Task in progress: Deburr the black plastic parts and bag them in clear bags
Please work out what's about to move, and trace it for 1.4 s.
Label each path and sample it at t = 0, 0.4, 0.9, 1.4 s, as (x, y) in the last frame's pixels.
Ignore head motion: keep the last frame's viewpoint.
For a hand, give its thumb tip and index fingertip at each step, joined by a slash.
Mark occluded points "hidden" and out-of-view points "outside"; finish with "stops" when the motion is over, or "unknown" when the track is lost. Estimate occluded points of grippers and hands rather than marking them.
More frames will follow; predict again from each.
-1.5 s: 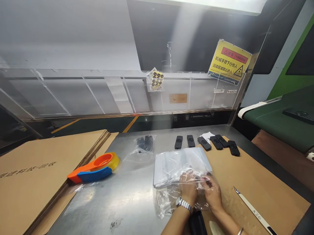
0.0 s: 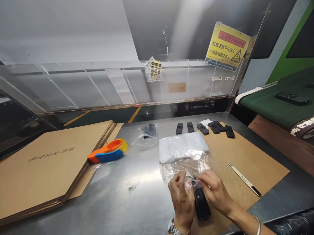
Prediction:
black plastic housing: (201, 201) (200, 200) outside (207, 225)
small clear plastic bag: (189, 183) (180, 187) (187, 188) (189, 198)
left hand: (188, 182)/(188, 174) (173, 194)/(176, 190) (185, 202)/(188, 199) (193, 212)/(197, 203)
right hand: (201, 178)/(197, 183) (207, 209)/(208, 213) (218, 234)/outside (219, 229)/outside

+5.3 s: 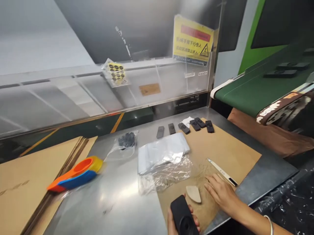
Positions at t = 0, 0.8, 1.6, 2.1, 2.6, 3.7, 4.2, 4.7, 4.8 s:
black plastic housing: (184, 218) outside outside outside outside outside outside outside outside
beige wedge-shaped pad: (194, 194) outside outside outside outside outside outside (184, 202) (190, 189)
left hand: (174, 206)/(185, 194) outside outside outside outside (149, 226)/(164, 221) (145, 225)/(156, 209) unknown
right hand: (205, 187)/(202, 185) outside outside outside outside outside outside (184, 209)/(177, 194) (188, 194)/(183, 182)

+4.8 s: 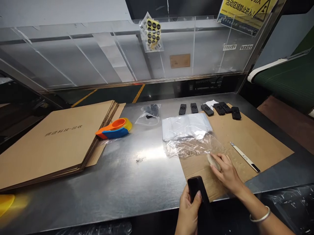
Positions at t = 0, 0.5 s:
right hand: (213, 164)/(209, 154) (231, 154)/(231, 149)

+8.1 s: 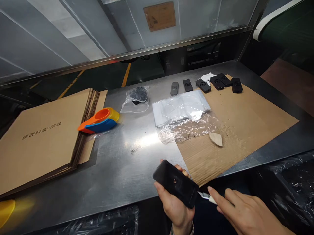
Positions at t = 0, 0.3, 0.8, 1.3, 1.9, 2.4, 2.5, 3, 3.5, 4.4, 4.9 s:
black plastic housing: (176, 183) (178, 183) (183, 181) (185, 181) (202, 181) (214, 197) (217, 201) (218, 204) (215, 198) (207, 181) (211, 192)
white-handled deburring knife: (211, 198) (212, 198) (214, 198) (214, 196) (217, 195) (213, 184) (216, 177) (226, 161) (227, 171) (244, 210) (218, 184)
left hand: (156, 181)/(165, 163) (159, 179)/(167, 161) (168, 168)/(188, 167) (170, 171)/(186, 165) (194, 163)/(210, 174) (203, 170)/(218, 181) (204, 172)/(222, 185) (205, 175)/(229, 197) (201, 177)/(216, 183) (192, 175)/(191, 161) (207, 186)/(197, 177)
right hand: (222, 208)/(209, 190) (226, 205)/(210, 188) (227, 204)/(215, 195) (223, 201)/(226, 210) (213, 201)/(218, 206) (210, 189)/(213, 190) (211, 186)/(209, 178) (217, 165)/(222, 175) (216, 182)/(213, 175) (233, 206)/(224, 187) (221, 188)/(215, 190)

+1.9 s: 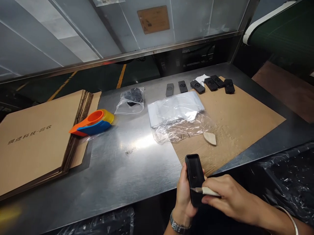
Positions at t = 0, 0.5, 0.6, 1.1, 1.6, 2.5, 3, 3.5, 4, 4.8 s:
black plastic housing: (195, 179) (207, 193) (209, 197) (210, 199) (207, 194) (200, 177) (204, 188) (205, 189) stops
white-handled deburring knife: (209, 191) (206, 181) (208, 174) (217, 158) (219, 168) (233, 202) (210, 181) (210, 180) (212, 174) (209, 178)
left hand: (188, 162)/(203, 171) (196, 168)/(211, 178) (198, 170)/(215, 182) (199, 173)/(222, 193) (195, 175)/(210, 181) (185, 172)/(185, 160) (200, 182)/(191, 175) (201, 183)/(193, 175) (201, 183)/(193, 176) (202, 182)/(195, 174)
right hand: (205, 197)/(210, 201) (204, 186)/(206, 187) (204, 183)/(202, 175) (210, 162)/(214, 171) (209, 179)/(207, 173) (224, 200)/(216, 183) (213, 184)/(207, 186) (214, 184)/(208, 185) (214, 177)/(213, 186) (213, 180)/(206, 179)

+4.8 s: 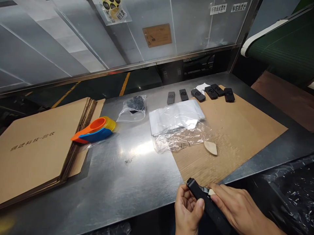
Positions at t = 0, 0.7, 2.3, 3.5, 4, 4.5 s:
black plastic housing: (208, 205) (197, 186) (193, 156) (193, 156) (193, 156) (204, 165)
white-handled deburring knife: (210, 192) (225, 159) (234, 144) stops
small clear plastic bag: hidden hidden (183, 125) (192, 160) (186, 169) (189, 163)
left hand: (203, 198)/(195, 188) (198, 185)/(190, 168) (189, 128)/(191, 124) (191, 160)/(194, 165) (188, 169)/(181, 160) (182, 170)/(186, 168)
right hand: (214, 195)/(207, 194) (227, 161)/(224, 160) (191, 126)/(191, 131) (198, 154)/(202, 158) (194, 163)/(191, 166) (214, 164)/(214, 167)

